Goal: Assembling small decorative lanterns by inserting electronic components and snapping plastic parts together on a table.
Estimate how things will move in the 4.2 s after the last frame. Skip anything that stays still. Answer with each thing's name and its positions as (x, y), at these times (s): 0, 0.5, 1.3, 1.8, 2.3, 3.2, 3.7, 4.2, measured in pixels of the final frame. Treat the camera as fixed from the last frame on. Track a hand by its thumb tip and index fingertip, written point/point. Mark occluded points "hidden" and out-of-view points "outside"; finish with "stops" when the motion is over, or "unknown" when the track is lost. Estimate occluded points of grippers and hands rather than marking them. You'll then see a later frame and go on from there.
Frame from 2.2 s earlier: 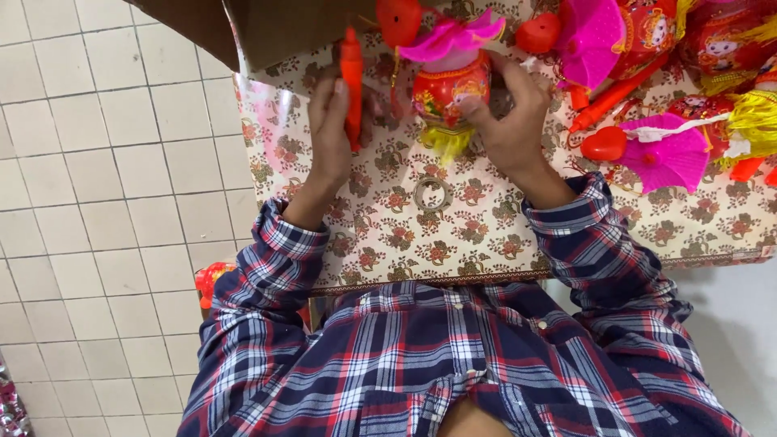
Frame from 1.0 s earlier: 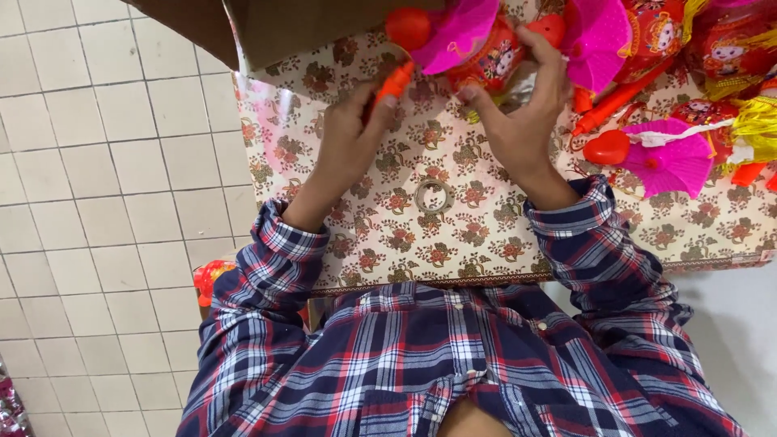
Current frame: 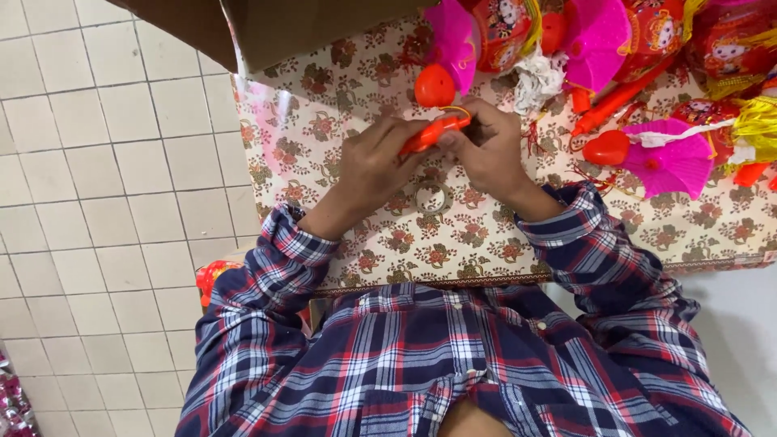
orange plastic handle tube: (418, 142) (424, 136) (430, 118) (437, 114) (432, 122) (447, 94) stops
small orange handle cap with yellow wire: (454, 123) (456, 121) (465, 105) (465, 102) (468, 105) (477, 82) stops
left hand: (430, 145)/(427, 125) (426, 146)/(427, 134) (444, 125)/(437, 105) (442, 123)/(435, 103) (453, 132)/(441, 103) (449, 100)/(449, 77) (449, 99)/(443, 76) (455, 96)/(452, 73)
right hand: (437, 136)/(442, 128) (443, 132)/(440, 122) (459, 110)/(459, 106) (457, 111)/(460, 107) (457, 101)/(465, 112) (474, 89)/(465, 75) (471, 86)/(473, 68) (467, 91)/(477, 75)

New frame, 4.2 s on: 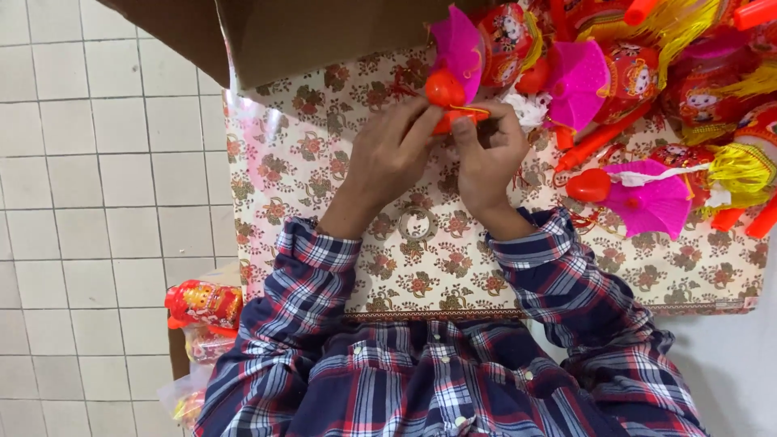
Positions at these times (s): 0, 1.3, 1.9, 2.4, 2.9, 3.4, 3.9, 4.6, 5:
orange plastic handle tube: (437, 124) (411, 147) (417, 145) (406, 112) (361, 95) (386, 104) (385, 128) (416, 114) (443, 147)
small orange handle cap with yellow wire: (471, 115) hidden hidden hidden (414, 151) (414, 151) (413, 152) (454, 128) (476, 121)
blue and white battery: hidden (435, 183) (419, 191) (417, 199) stops
blue and white battery: hidden hidden hidden hidden (481, 155) (441, 178) (422, 196) stops
left hand: (445, 128)/(443, 107) (406, 135)/(409, 147) (410, 137)/(419, 142) (436, 120)/(444, 118) (354, 104)/(370, 85) (383, 114)/(393, 98) (409, 118)/(387, 147) (415, 123)/(420, 103) (450, 159)/(448, 130)
right hand: (457, 123)/(467, 110) (458, 163)/(451, 156) (431, 161)/(435, 160) (458, 124)/(435, 117) (455, 132)/(457, 144) (438, 175)/(434, 176) (430, 153)/(429, 155) (456, 130)/(445, 113) (483, 134)/(462, 108)

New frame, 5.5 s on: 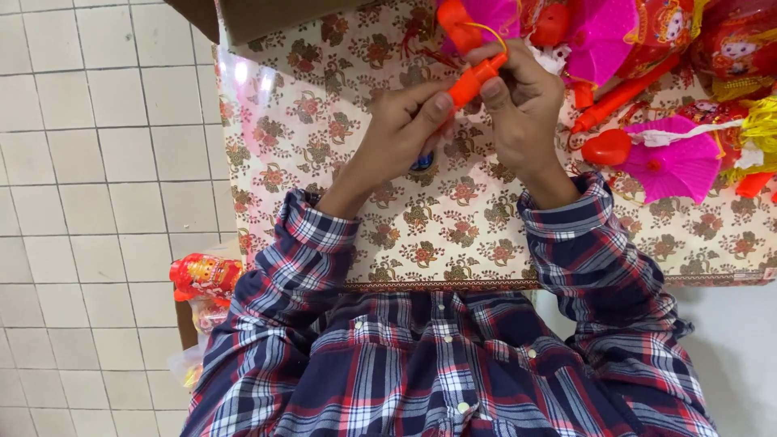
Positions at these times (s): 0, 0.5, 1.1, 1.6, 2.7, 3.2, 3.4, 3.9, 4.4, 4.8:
red toy lantern with pink canopy: (515, 15) (515, 15) (515, 15) (515, 15) (515, 15) (437, 54) (453, 58) (487, 79) (429, 60) (427, 58)
orange plastic handle tube: (459, 95) (453, 96) (451, 100) (445, 103) (448, 99) (360, 63) (367, 73) (351, 65) (357, 46) (365, 43)
small orange handle cap with yellow wire: (489, 67) (489, 72) (490, 70) (488, 73) (484, 84) (372, 40) (374, 53) (341, 19) outside outside
crumpled white tissue: (551, 58) (551, 58) (551, 58) (551, 58) (551, 58) (551, 58) (551, 58) (526, 61) (508, 64) (477, 105)
left hand: (448, 102)/(468, 95) (446, 98)/(453, 94) (446, 95)/(443, 114) (459, 109)/(448, 114) (461, 113)/(445, 80) (356, 79)/(374, 61) (358, 92)/(387, 62) (398, 82)/(371, 37) (394, 51)/(379, 31) (406, 56)/(396, 32)
right hand: (490, 85)/(470, 60) (486, 89)/(477, 66) (489, 86)/(475, 63) (483, 88)/(474, 66) (480, 98)/(474, 72) (462, 68)/outside (428, 85)/(469, 1) (451, 91)/(494, 7) (504, 94)/(510, 57) (467, 99)/(471, 91)

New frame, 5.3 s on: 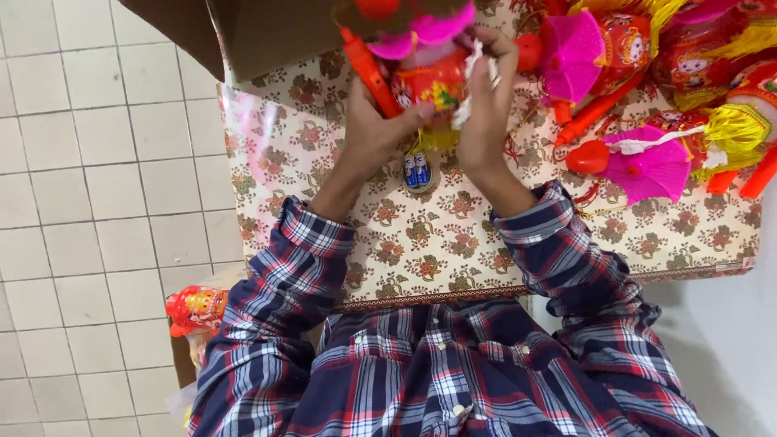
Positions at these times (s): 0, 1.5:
small orange handle cap with yellow wire: (352, 44) (370, 70)
left hand: (432, 108)/(404, 71) (450, 122)/(398, 57)
right hand: (479, 67)/(477, 42) (460, 71)/(480, 39)

